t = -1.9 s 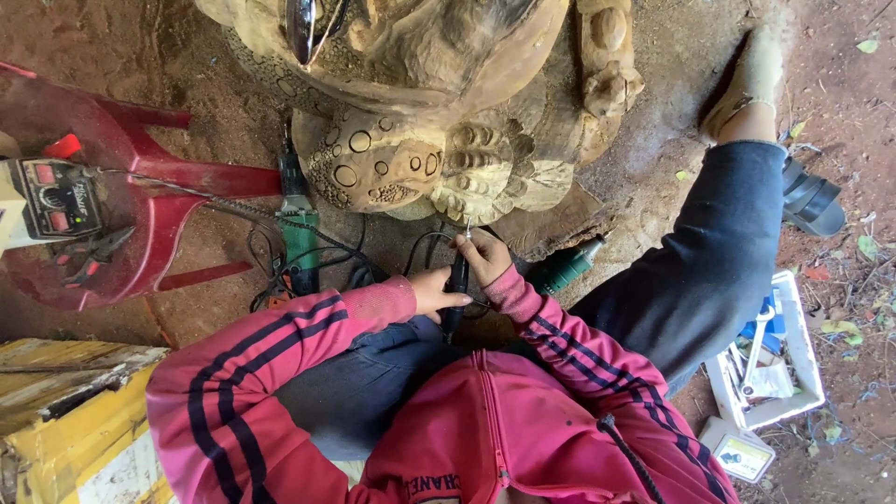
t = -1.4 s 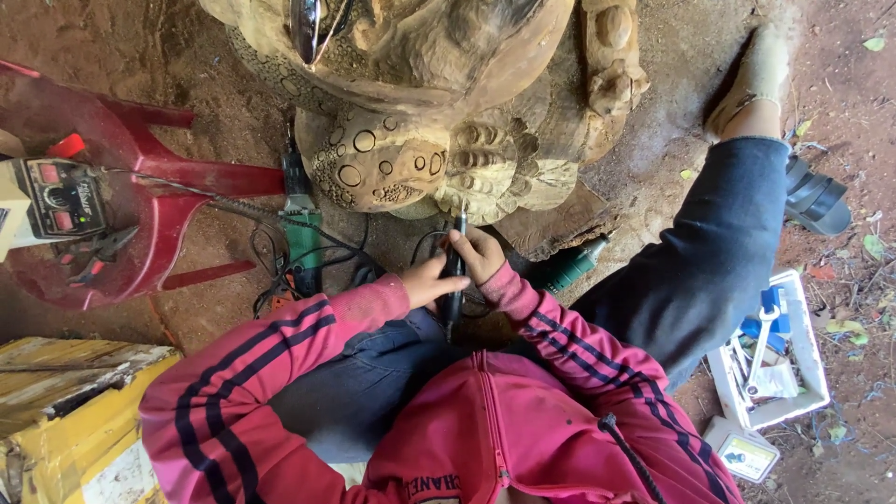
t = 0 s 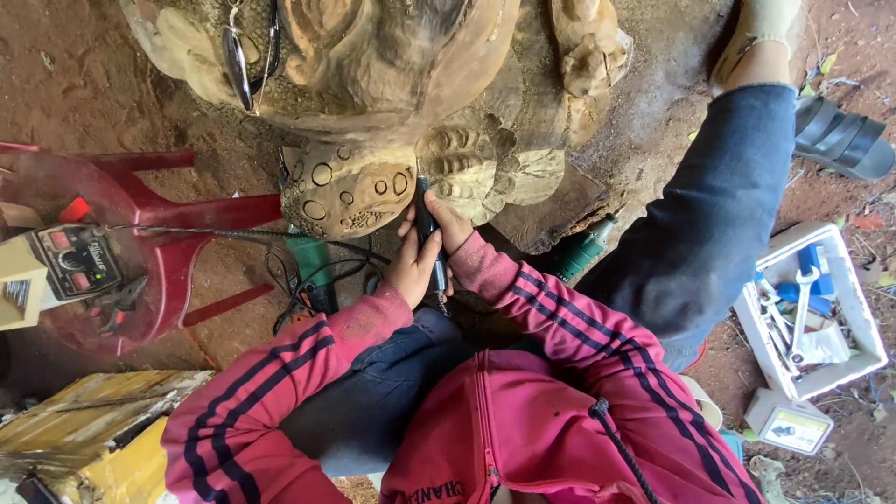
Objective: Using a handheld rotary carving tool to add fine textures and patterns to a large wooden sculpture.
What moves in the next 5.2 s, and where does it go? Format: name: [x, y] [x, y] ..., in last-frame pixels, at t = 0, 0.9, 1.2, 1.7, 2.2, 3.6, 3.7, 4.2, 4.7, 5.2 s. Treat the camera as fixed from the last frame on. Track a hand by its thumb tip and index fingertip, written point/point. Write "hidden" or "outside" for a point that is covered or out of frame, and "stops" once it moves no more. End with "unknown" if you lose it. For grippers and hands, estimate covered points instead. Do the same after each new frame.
black rotary carving handpiece: [430, 234] [427, 246] [430, 245] [432, 255] [431, 249] [433, 249] [433, 249] [433, 255] [436, 257] [452, 277]
left hand: [449, 232]/[443, 236] [440, 244]/[440, 253] [442, 242]/[441, 252] [442, 252]/[442, 262] [443, 247]/[442, 257] [443, 250]/[440, 259] [443, 251]/[439, 260] [446, 254]/[442, 267] [447, 258]/[444, 264] [462, 276]/[461, 279]
right hand: [426, 194]/[409, 219] [425, 204]/[407, 234] [435, 199]/[413, 233] [433, 214]/[417, 242] [431, 206]/[416, 237] [441, 207]/[421, 234] [441, 208]/[421, 237] [438, 214]/[418, 248] [440, 219]/[420, 249] [441, 229]/[434, 256]

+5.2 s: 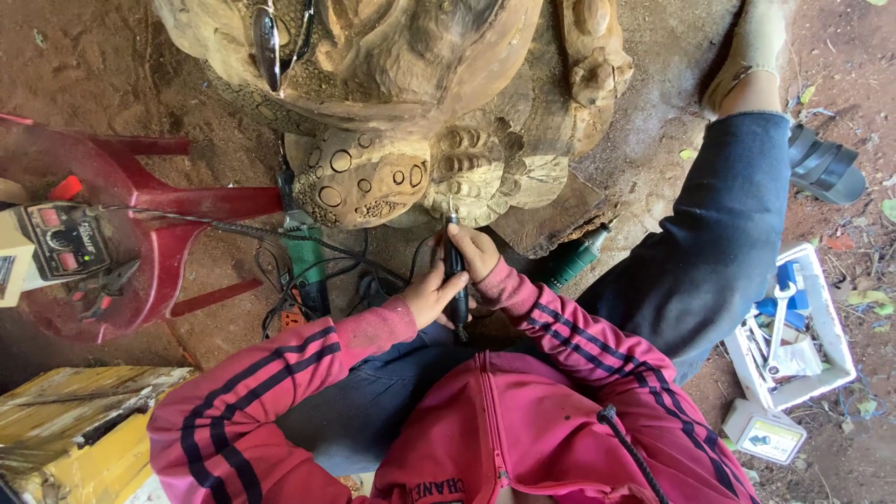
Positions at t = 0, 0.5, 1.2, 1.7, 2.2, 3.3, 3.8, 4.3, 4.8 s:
black rotary carving handpiece: [455, 274] [516, 258] [558, 199] stops
left hand: [466, 274]/[462, 278] [537, 271]/[524, 263] [591, 214]/[584, 197] stops
right hand: [448, 226]/[438, 253] [490, 224]/[496, 244] [516, 196]/[541, 192] [515, 192]/[535, 186] [516, 189]/[543, 188] [515, 188]/[539, 186] stops

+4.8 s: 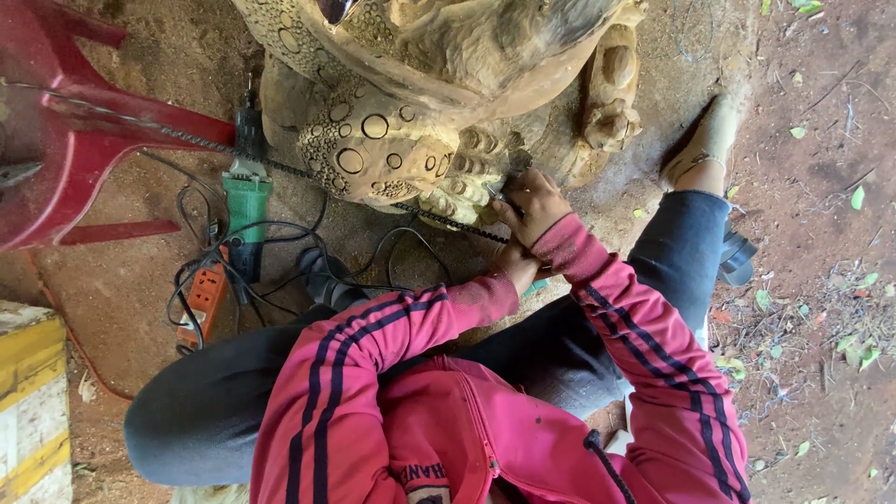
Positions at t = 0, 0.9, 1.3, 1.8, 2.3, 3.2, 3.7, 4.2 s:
black rotary carving handpiece: [526, 224] [527, 224] [526, 227] [524, 229] [524, 236] [540, 203] stops
left hand: [551, 250]/[546, 231] [554, 250]/[548, 230] [555, 250]/[548, 230] [555, 253]/[548, 233] [557, 265]/[550, 243] [567, 226]/[558, 207] stops
right hand: [492, 203]/[508, 203] [495, 206]/[511, 206] [493, 206]/[507, 203] [489, 206]/[502, 199] [491, 217]/[498, 204] [508, 174]/[528, 181] [507, 174]/[526, 181] [504, 181]/[526, 189]

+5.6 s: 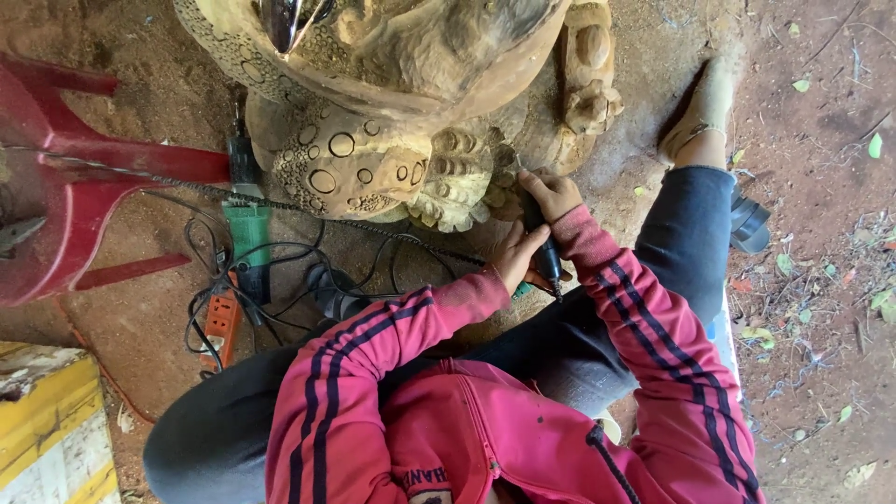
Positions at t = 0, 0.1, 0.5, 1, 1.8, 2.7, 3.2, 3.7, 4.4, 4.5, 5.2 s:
right hand: [519, 174]/[520, 194] [520, 171]/[521, 192] [518, 166]/[521, 185] [522, 174]/[524, 193] [511, 179]/[519, 196] [510, 183]/[519, 191] [506, 183]/[514, 188] [504, 183]/[514, 190] [511, 164]/[520, 181] stops

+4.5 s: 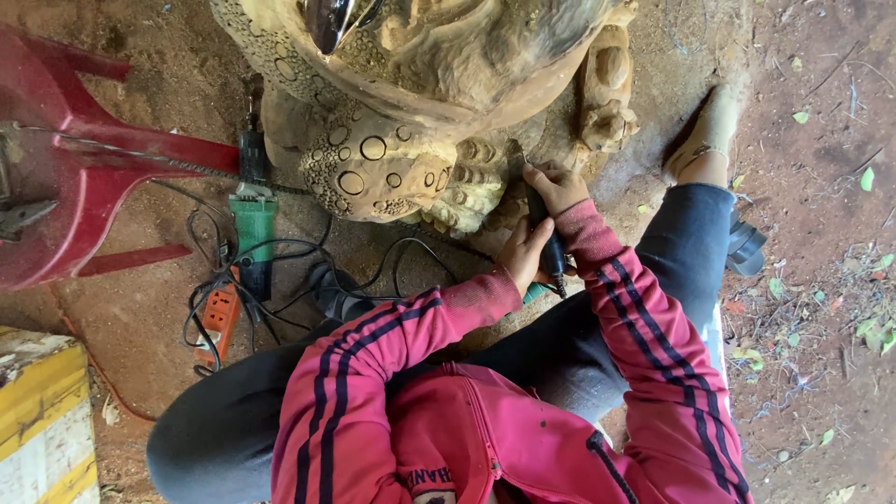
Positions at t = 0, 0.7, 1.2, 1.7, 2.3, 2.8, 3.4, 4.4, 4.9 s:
left hand: [557, 217]/[550, 222] [559, 218]/[552, 226] [554, 215]/[547, 224] [551, 212]/[545, 222] [549, 216]/[543, 224] [545, 215]/[541, 221] stops

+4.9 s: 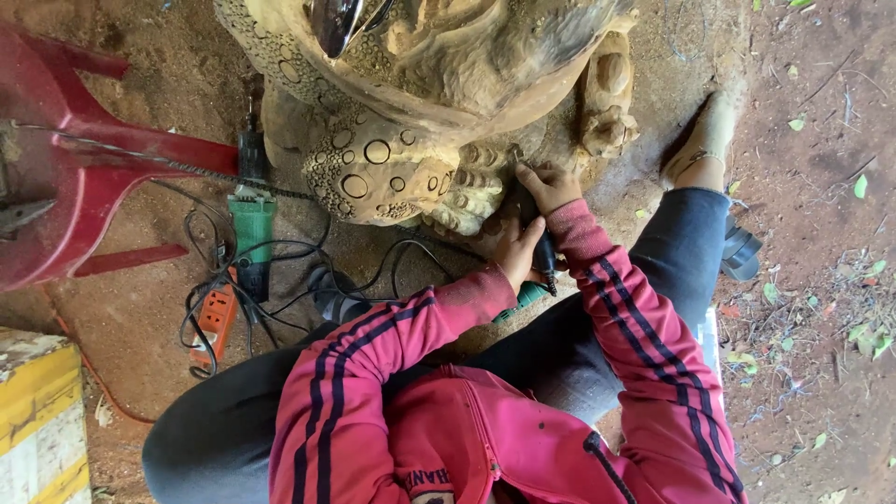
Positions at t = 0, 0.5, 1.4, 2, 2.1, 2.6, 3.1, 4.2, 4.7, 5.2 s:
black rotary carving handpiece: [535, 225] [534, 224] [532, 222] [535, 225] [535, 227] [537, 229] [538, 230] [548, 247] stops
left hand: [543, 215]/[536, 220] [541, 213]/[533, 216] [541, 210]/[531, 213] [541, 212]/[533, 216] [546, 214]/[538, 220] [545, 220]/[536, 227] [549, 221]/[541, 228] [562, 248]/[551, 247] stops
right hand: [515, 169]/[526, 189] [517, 167]/[525, 188] [513, 167]/[526, 184] [515, 170]/[527, 191] [515, 170]/[526, 193] [517, 171]/[527, 190] [520, 171]/[526, 190] [542, 184]/[540, 197] [537, 191]/[537, 206] [530, 193]/[536, 211]

